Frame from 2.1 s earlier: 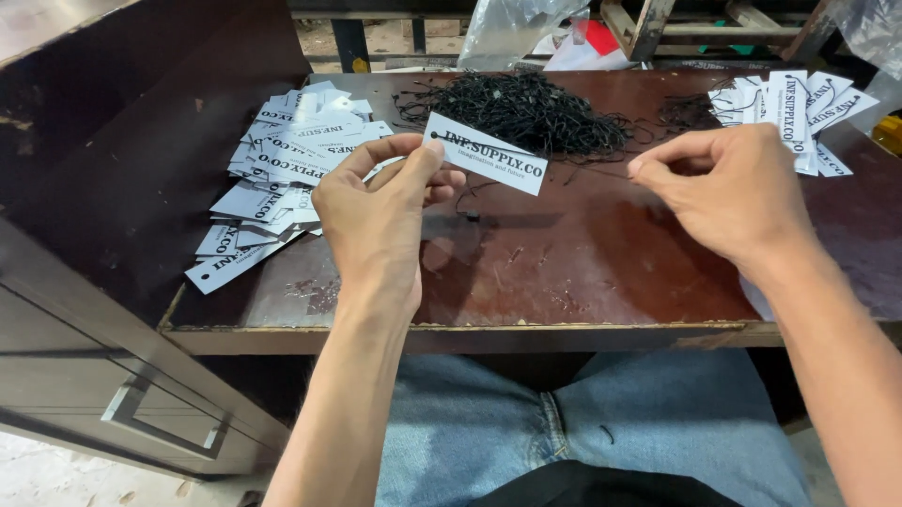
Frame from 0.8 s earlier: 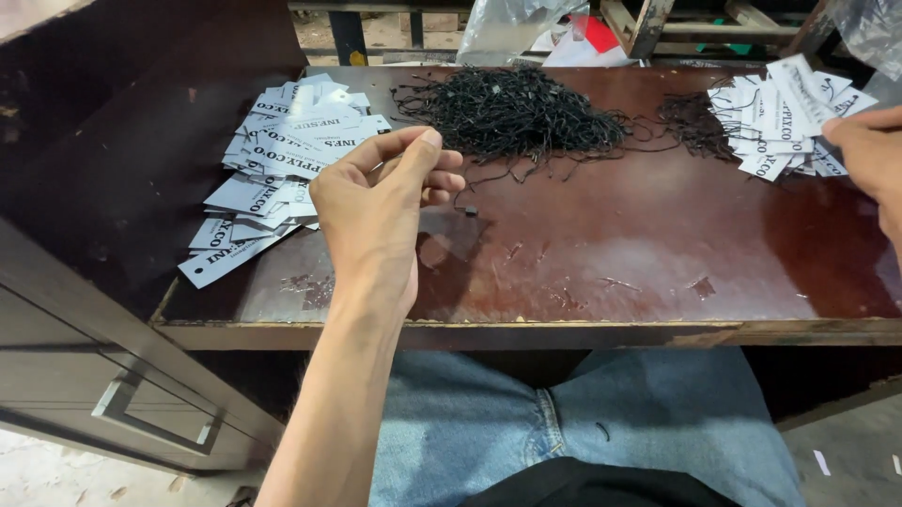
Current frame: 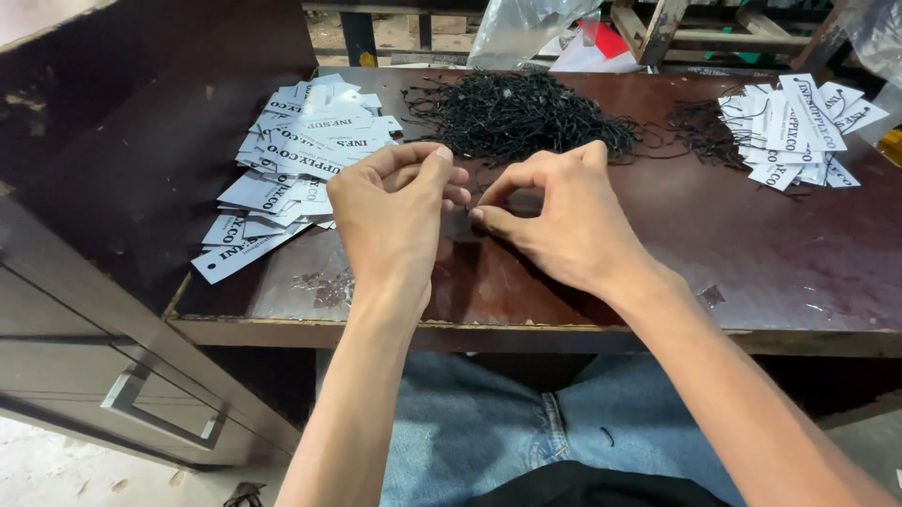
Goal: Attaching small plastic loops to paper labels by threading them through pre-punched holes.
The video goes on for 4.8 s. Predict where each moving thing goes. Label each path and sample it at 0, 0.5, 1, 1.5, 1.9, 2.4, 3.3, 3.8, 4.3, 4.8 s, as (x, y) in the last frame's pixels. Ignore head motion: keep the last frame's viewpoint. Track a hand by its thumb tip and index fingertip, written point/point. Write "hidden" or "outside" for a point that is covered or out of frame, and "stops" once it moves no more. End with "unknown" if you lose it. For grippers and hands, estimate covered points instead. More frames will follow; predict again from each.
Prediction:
white paper label: (304, 161) (304, 161) (304, 161) (304, 161) (324, 170) (339, 177) (431, 169) (418, 142) (495, 187) (500, 197)
black plastic loop string: (476, 220) (485, 212) (541, 200) (539, 189) (522, 232) (529, 224) (527, 223) (523, 224) (523, 218) (528, 215)
left hand: (448, 151)/(453, 155) (490, 166)/(480, 144) (557, 204)/(549, 175) (535, 198)/(554, 183) (392, 178)/(377, 137) (338, 192)/(364, 146) (416, 159)/(440, 152) (421, 114)/(423, 116) (494, 153)/(511, 120) (510, 153)/(515, 142)
right hand: (474, 218)/(478, 215) (478, 196)/(474, 217) (534, 135)/(521, 146) (528, 162)/(534, 137) (522, 174)/(521, 153) (538, 152)/(548, 143) (539, 157)/(548, 146) (521, 175)/(525, 155) (521, 171)/(517, 149) (514, 173)/(528, 142)

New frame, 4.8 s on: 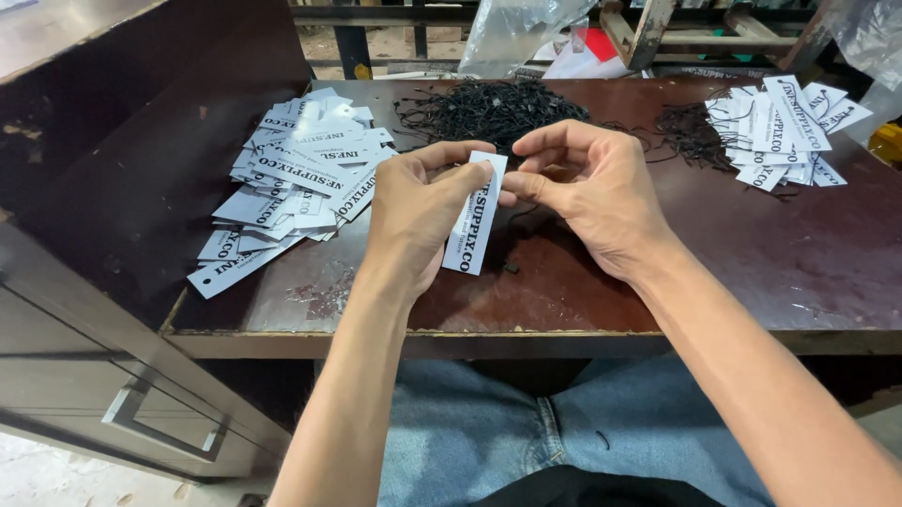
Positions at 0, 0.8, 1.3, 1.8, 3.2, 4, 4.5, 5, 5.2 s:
white paper label: (475, 213) (483, 206) (494, 206) (489, 208) (487, 204) (491, 207) (493, 209) stops
black plastic loop string: (513, 225) (515, 220) (521, 218) (519, 219) (524, 220) (528, 214) stops
left hand: (494, 166)/(499, 154) (507, 155)/(492, 144) (516, 161)/(508, 148) (516, 170)/(506, 155) (503, 166)/(483, 152) (513, 163)/(513, 152) (515, 170)/(516, 155) (523, 178)/(522, 168) (526, 175)/(521, 164)
right hand: (499, 185)/(512, 154) (526, 153)/(535, 128) (524, 156)/(532, 144) (516, 161)/(521, 150) (524, 155)/(516, 155) (532, 158)/(530, 141) (528, 157)/(514, 143) (534, 156)/(527, 143) (537, 157)/(536, 138)

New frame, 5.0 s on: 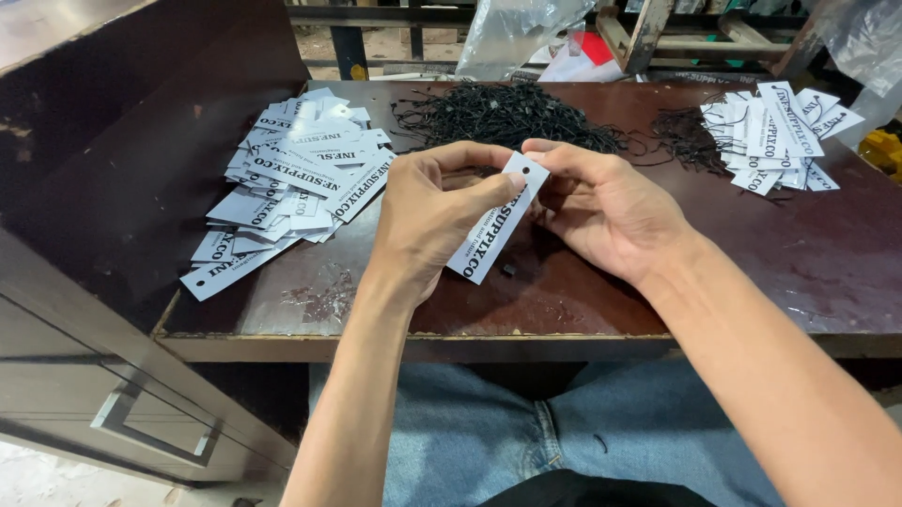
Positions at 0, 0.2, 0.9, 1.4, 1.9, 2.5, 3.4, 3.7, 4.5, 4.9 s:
white paper label: (498, 218) (499, 216) (491, 217) (488, 228) (507, 214) (491, 168) (453, 148) (469, 154) (777, 107) (784, 144)
black plastic loop string: (531, 220) (532, 220) (520, 206) (509, 192) (510, 166) (500, 151) (456, 158) (471, 160) hidden hidden
left hand: (523, 180)/(522, 170) (526, 178)/(521, 166) (504, 177)/(508, 159) (500, 169)/(513, 172) (483, 160)/(483, 165) (452, 148)/(447, 132) (403, 136)/(397, 125) (417, 138)/(415, 123) (434, 138)/(442, 137) (454, 160)/(466, 161)
right hand: (534, 158)/(526, 145) (536, 160)/(535, 140) (519, 180)/(519, 153) (505, 183)/(502, 169) (528, 155)/(529, 152) (561, 143)/(553, 133) (565, 159)/(568, 144) (516, 161)/(514, 156) (786, 131)/(782, 142) (788, 130)/(815, 169)

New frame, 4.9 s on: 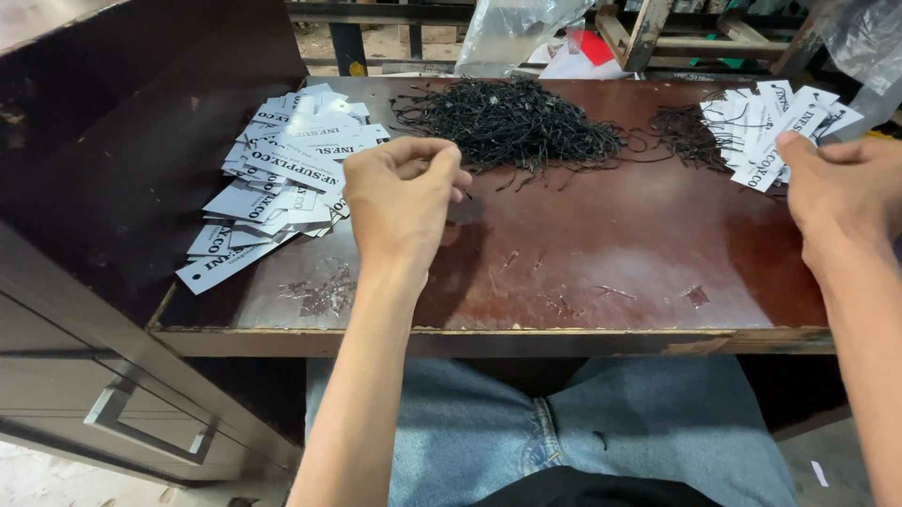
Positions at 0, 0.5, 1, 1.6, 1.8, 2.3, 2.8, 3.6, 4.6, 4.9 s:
left hand: (453, 154)/(466, 155) (450, 161)/(459, 154) (462, 156)/(468, 148) (513, 175)/(512, 153) (496, 150)/(501, 159) (471, 123)/(473, 135) (451, 107)/(454, 118) (350, 99)/(359, 110) (453, 129)/(447, 127) (457, 130)/(456, 127)
right hand: (787, 126)/(814, 164) (518, 176)/(500, 166) (497, 163)/(509, 169) (498, 150)/(532, 127) (500, 142)/(520, 132) (492, 164)/(517, 138) (527, 128)/(532, 103) (537, 137)/(513, 106) (502, 134)/(468, 102) (453, 158)/(441, 135)

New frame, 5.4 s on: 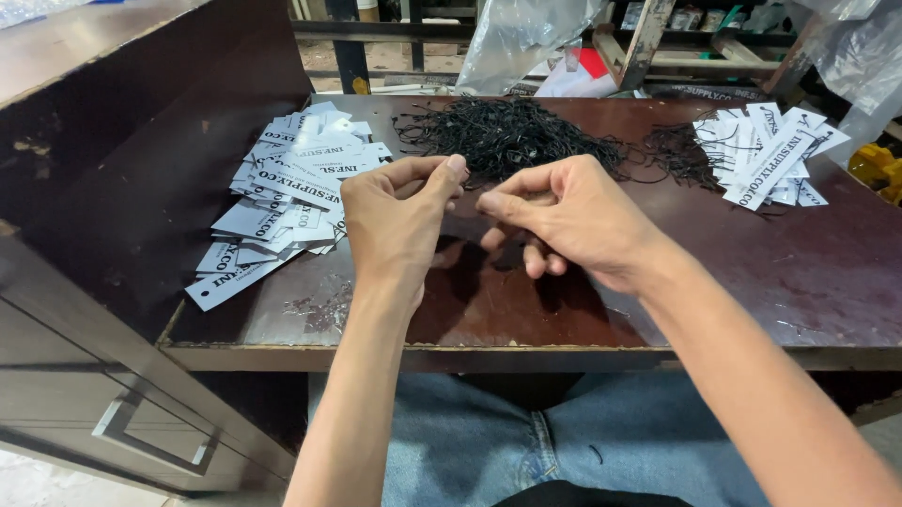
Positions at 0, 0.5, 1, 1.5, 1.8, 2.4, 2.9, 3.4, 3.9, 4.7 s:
white paper label: (345, 217) (345, 217) (345, 217) (345, 217) (345, 217) (368, 187) (399, 172) (421, 156) (461, 203) (467, 216)
black plastic loop string: (476, 208) (507, 217) (501, 220) (468, 203) (482, 202) (497, 183) (497, 198) (498, 202) (498, 198) (497, 185)
left hand: (451, 163)/(453, 160) (399, 143)/(412, 149) (473, 162)/(476, 165) (456, 164)/(463, 165) (475, 164)/(481, 162) (384, 190)/(380, 160) (391, 172)/(391, 133) (429, 118)/(424, 111) (465, 168)/(455, 150) (484, 172)/(480, 148)
right hand: (482, 201)/(474, 211) (520, 214)/(522, 219) (511, 189)/(494, 165) (453, 196)/(444, 164) (468, 179)/(461, 162) (480, 165)/(475, 150) (468, 172)/(476, 166) (478, 165)/(481, 172) (492, 157)/(488, 164) (478, 163)/(467, 172)

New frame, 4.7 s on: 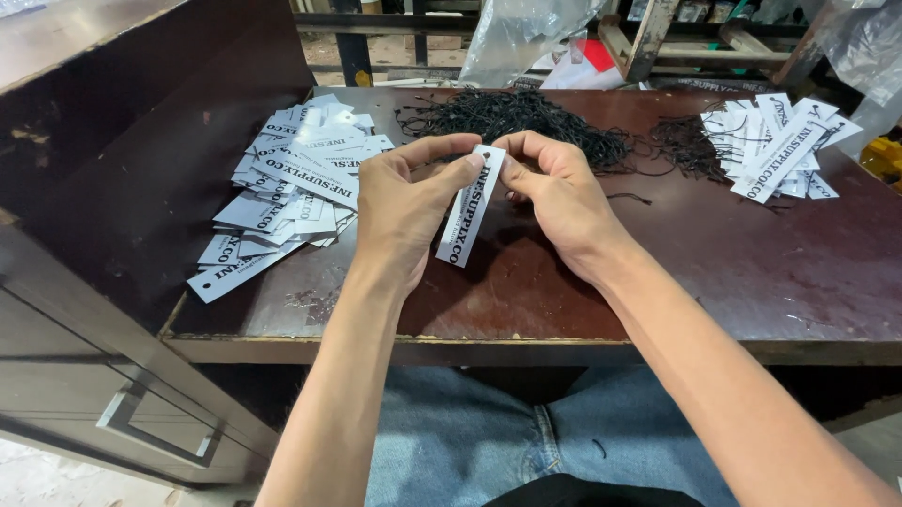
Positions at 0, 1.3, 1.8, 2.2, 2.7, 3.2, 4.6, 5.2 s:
white paper label: (469, 206) (487, 200) (443, 159) (414, 144) (394, 136) (463, 149) (773, 140) (744, 156)
black plastic loop string: (500, 176) (487, 151) (459, 138) (452, 140) (444, 137) (445, 203) hidden hidden
left hand: (488, 163)/(483, 138) (466, 157)/(460, 144) (409, 140)/(401, 130) (382, 144)/(374, 136) (364, 143)/(352, 127) (413, 144)/(419, 127) (413, 150)/(435, 134) (442, 166)/(465, 158)
right hand: (481, 154)/(470, 164) (505, 145)/(492, 142) (515, 141)/(503, 141) (540, 143)/(532, 142) (561, 144)/(557, 140) (515, 131)/(500, 167) (767, 141)/(789, 154) (557, 153)/(568, 156)

